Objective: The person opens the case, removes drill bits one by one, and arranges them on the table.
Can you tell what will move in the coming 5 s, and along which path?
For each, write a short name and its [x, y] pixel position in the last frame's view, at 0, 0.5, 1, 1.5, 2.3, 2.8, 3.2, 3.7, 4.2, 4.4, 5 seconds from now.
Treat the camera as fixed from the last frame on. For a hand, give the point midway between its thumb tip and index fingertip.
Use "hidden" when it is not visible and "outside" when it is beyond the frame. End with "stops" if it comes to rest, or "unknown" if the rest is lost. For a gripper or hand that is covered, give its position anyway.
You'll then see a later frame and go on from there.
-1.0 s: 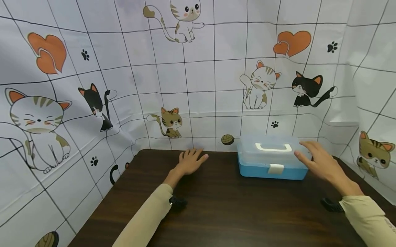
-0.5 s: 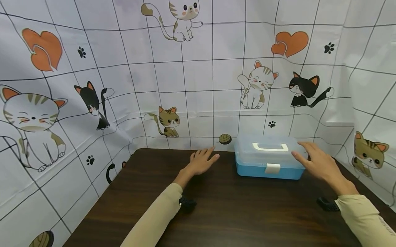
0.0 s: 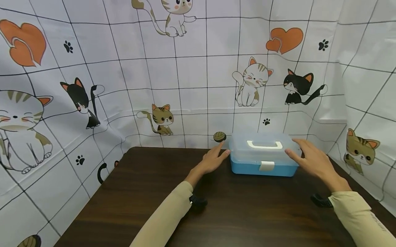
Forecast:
left hand: [223, 146] [228, 143] [231, 142] stops
right hand: [286, 146] [287, 145] [288, 145] [288, 145] [275, 159] [266, 165] stops

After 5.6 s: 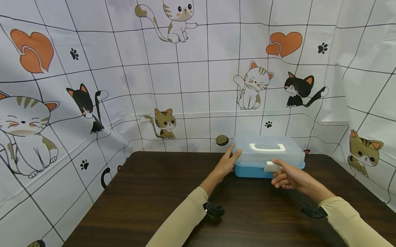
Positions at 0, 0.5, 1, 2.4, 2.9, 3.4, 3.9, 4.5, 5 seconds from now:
right hand: [270, 167] [271, 168] [272, 172] [270, 178] [269, 177] [270, 174] [272, 171] stops

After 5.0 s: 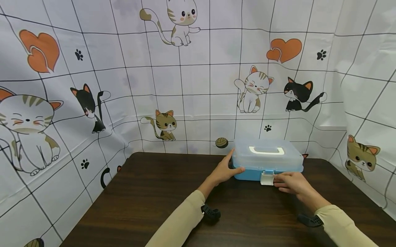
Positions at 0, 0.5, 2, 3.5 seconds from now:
blue plastic toolbox with clear lid: [268, 161] [267, 161] [267, 162] [271, 168]
right hand: [272, 175] [280, 164] [294, 162] [307, 153]

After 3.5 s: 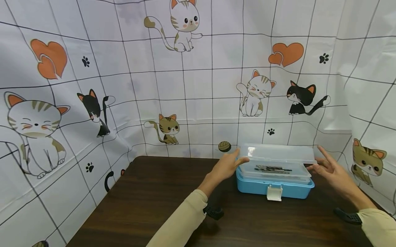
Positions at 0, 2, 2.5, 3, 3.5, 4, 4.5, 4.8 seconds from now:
blue plastic toolbox with clear lid: [275, 172] [278, 176] [280, 177] [279, 177] [279, 178] [278, 180] [278, 184] [278, 185]
left hand: [241, 153] [242, 141] [241, 138] [238, 144] [236, 144] [236, 147] [234, 150] [233, 150]

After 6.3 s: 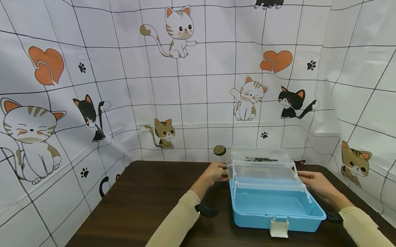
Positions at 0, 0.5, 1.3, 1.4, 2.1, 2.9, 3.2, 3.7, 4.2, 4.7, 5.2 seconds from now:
left hand: [227, 168] [226, 168] [226, 168] [226, 168] [226, 167] [220, 153] [227, 148] [249, 156] [256, 158] [249, 157] [248, 157]
right hand: [292, 174] [291, 172] [291, 158] stops

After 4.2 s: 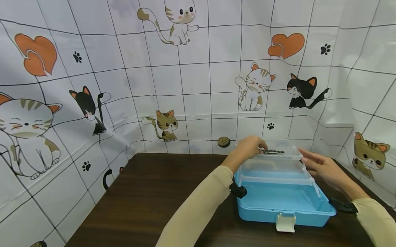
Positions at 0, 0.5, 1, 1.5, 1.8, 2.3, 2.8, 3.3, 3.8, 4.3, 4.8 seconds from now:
thin metal drill bit: hidden hidden hidden hidden hidden hidden [268, 145] [263, 146] [249, 146] [232, 144] [221, 148]
left hand: [262, 151] [254, 150] [253, 151] [257, 151] [258, 152] [257, 151] [255, 146] [251, 147] [238, 148] [222, 148] [211, 152]

